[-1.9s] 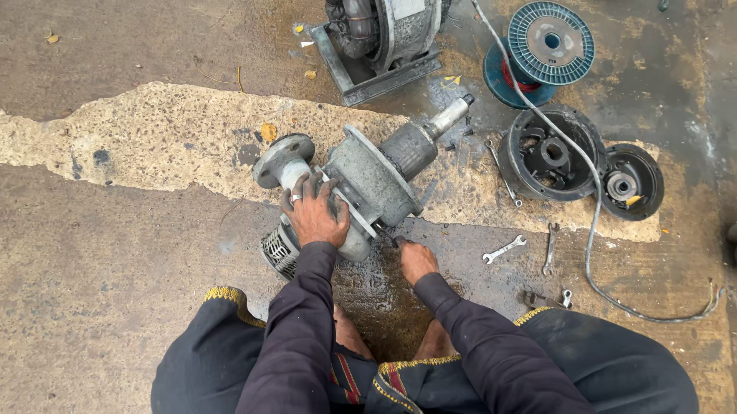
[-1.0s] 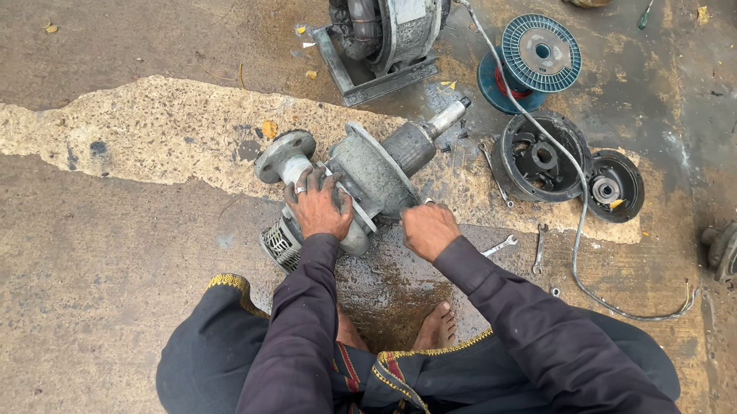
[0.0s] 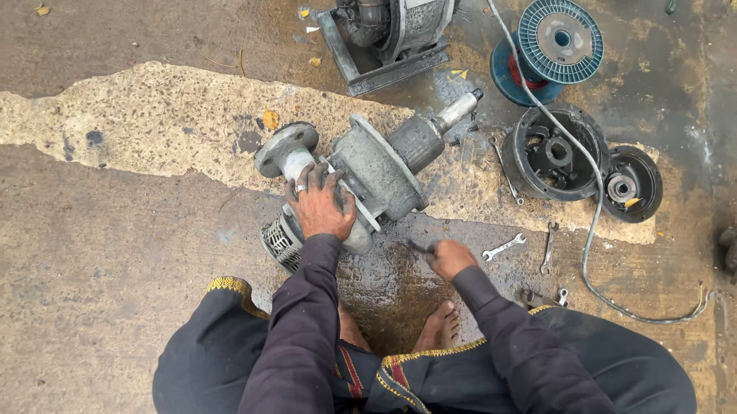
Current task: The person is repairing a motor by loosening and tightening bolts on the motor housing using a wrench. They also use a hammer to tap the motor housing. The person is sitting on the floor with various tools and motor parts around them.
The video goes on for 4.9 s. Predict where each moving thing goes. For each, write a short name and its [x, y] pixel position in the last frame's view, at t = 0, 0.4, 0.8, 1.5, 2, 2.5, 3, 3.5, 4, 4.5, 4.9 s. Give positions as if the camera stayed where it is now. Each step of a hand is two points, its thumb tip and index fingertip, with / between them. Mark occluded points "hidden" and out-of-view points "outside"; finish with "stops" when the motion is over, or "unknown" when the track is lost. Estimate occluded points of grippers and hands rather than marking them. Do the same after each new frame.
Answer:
steel combination wrench: [426, 251] [401, 216] [394, 213] [398, 218] [397, 244] [397, 234] [417, 237] [418, 227] [405, 211] [409, 266] [407, 233]
left hand: [347, 195]/[341, 174] [346, 195]/[342, 173] [350, 196]/[344, 173] [349, 195]/[342, 174] [349, 196]/[343, 175] [348, 199]/[342, 175] [346, 193]/[339, 172] [348, 193]/[340, 171] [350, 194]/[342, 173] [349, 192]/[340, 172] [388, 214]/[372, 187]
right hand: [422, 254]/[428, 257] [407, 223]/[410, 226] [407, 226]/[410, 226] [410, 237]/[412, 235] [401, 252]/[403, 250] [394, 246]/[393, 234] [432, 254]/[434, 254] [414, 233]/[427, 236] [396, 222]/[411, 223] [422, 270]/[421, 270] [412, 239]/[411, 243]

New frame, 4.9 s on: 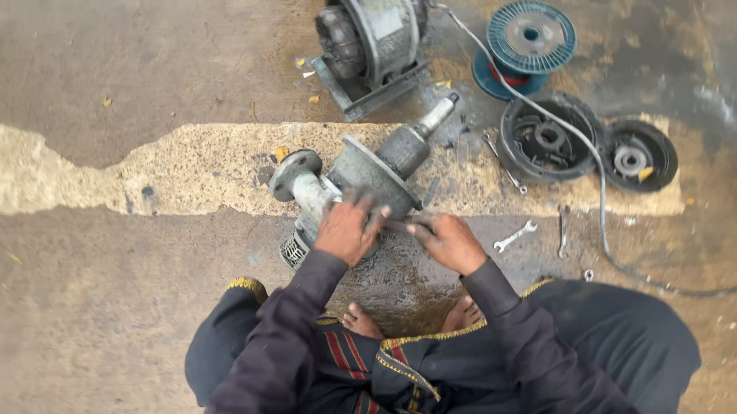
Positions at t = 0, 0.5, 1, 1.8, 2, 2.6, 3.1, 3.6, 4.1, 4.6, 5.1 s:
steel combination wrench: [403, 227] [321, 178] [327, 192] [330, 206] [384, 231] [392, 228] [386, 223] [402, 251] [395, 225] [404, 240] [402, 240]
left hand: [381, 211]/[367, 191] [327, 184]/[312, 195] [331, 202]/[312, 200] [349, 204]/[329, 203] [379, 217]/[369, 211] [359, 255]/[341, 187] [357, 259]/[340, 190] [359, 261]/[343, 191] stops
right hand: [408, 231]/[410, 236] [378, 229]/[378, 235] [369, 230]/[367, 233] [397, 210]/[406, 205] [384, 239]/[391, 234] [403, 247]/[408, 244] [394, 238]/[395, 236] [411, 259]/[416, 259] [406, 236]/[410, 237] [414, 246]/[413, 246] [410, 250]/[401, 238]

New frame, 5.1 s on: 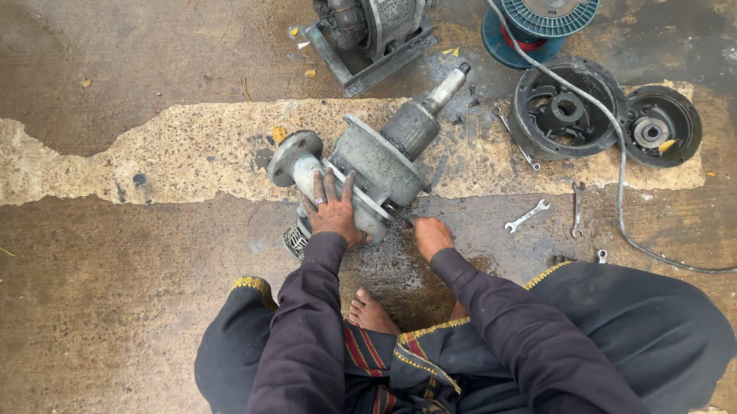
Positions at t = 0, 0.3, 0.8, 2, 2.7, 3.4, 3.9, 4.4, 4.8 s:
steel combination wrench: [409, 221] [414, 215] [410, 204] [402, 194] [414, 218] [418, 207] [411, 196] [412, 214] [425, 217]
right hand: [418, 232]/[408, 220] [424, 227]/[422, 223] [421, 213]/[425, 212] [399, 197]/[402, 191] [427, 228]/[420, 220] [430, 209]/[431, 206] [410, 204]/[420, 201] [426, 225]/[426, 218] [435, 227]/[435, 220]

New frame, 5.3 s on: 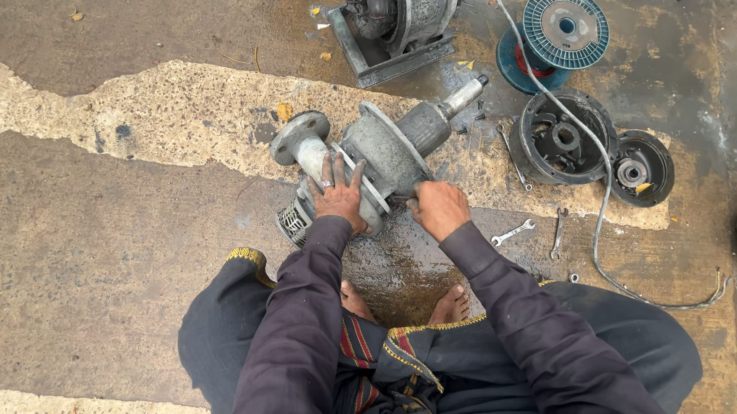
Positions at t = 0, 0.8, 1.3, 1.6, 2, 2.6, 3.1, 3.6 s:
steel combination wrench: [413, 199] [415, 217] [417, 203] [414, 195] [415, 204] [418, 208] [419, 198] [410, 194]
right hand: [417, 202]/[419, 201] [421, 225]/[426, 220] [418, 209]/[418, 207] [408, 201]/[412, 201] [418, 211]/[418, 209] [425, 224]/[427, 222] [426, 214]/[426, 207] [414, 213]/[415, 201]

